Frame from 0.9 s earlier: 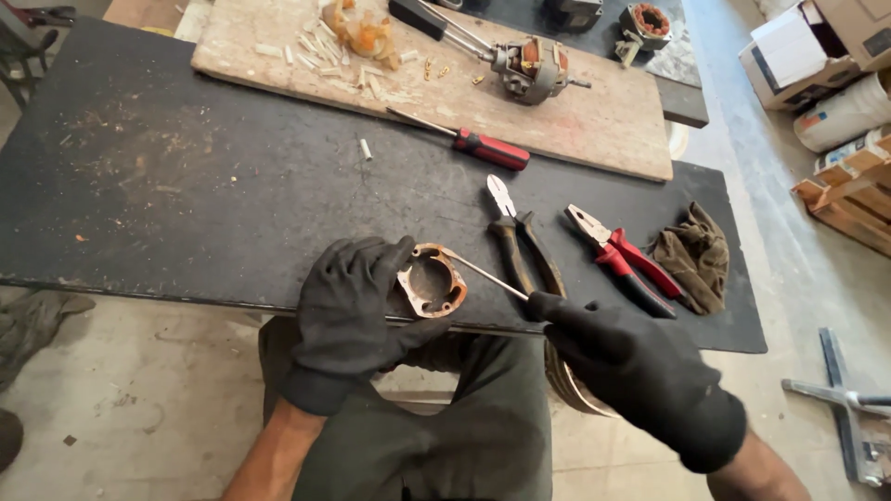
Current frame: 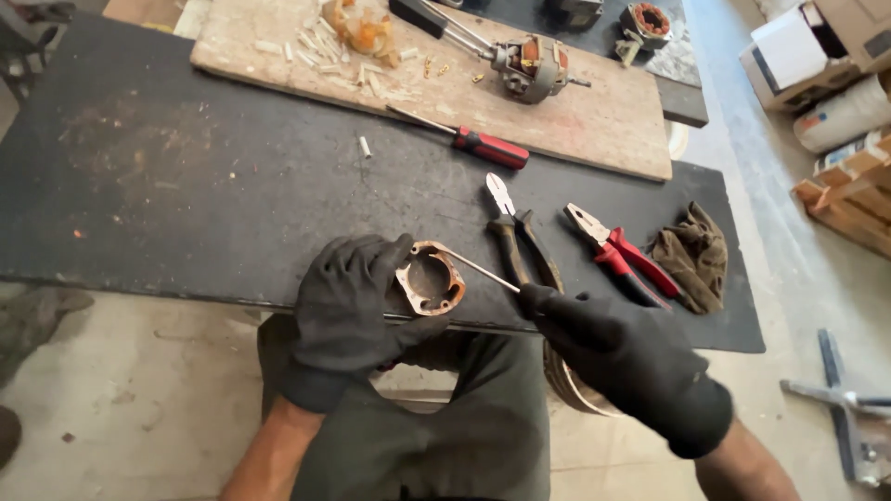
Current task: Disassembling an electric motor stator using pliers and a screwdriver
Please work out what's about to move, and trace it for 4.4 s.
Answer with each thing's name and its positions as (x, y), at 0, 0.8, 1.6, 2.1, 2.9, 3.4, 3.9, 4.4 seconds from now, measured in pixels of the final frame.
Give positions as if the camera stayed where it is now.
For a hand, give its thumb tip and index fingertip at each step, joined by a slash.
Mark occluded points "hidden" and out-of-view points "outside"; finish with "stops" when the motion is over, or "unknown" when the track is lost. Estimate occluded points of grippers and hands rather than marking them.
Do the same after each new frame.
rusty bare stator core: (430, 280) (429, 279) (429, 279) (428, 279) (424, 272) (647, 43) (616, 87) (615, 95)
long-shaft screwdriver: (517, 289) (514, 287) (531, 302) (532, 307) (699, 254) (691, 252) (686, 248) (696, 247)
left hand: (446, 317)/(409, 234) (445, 318)/(407, 237) (444, 325)/(410, 236) (443, 324)/(408, 239) (447, 319)/(414, 226) (658, 74)/(633, 21) (626, 112)/(618, 34) (587, 84)/(548, 48)
right hand: (553, 323)/(527, 293) (551, 313)/(535, 291) (579, 346)/(550, 303) (572, 349)/(542, 312) (690, 269)/(708, 243) (685, 273)/(703, 250) (684, 275)/(697, 251) (688, 271)/(711, 254)

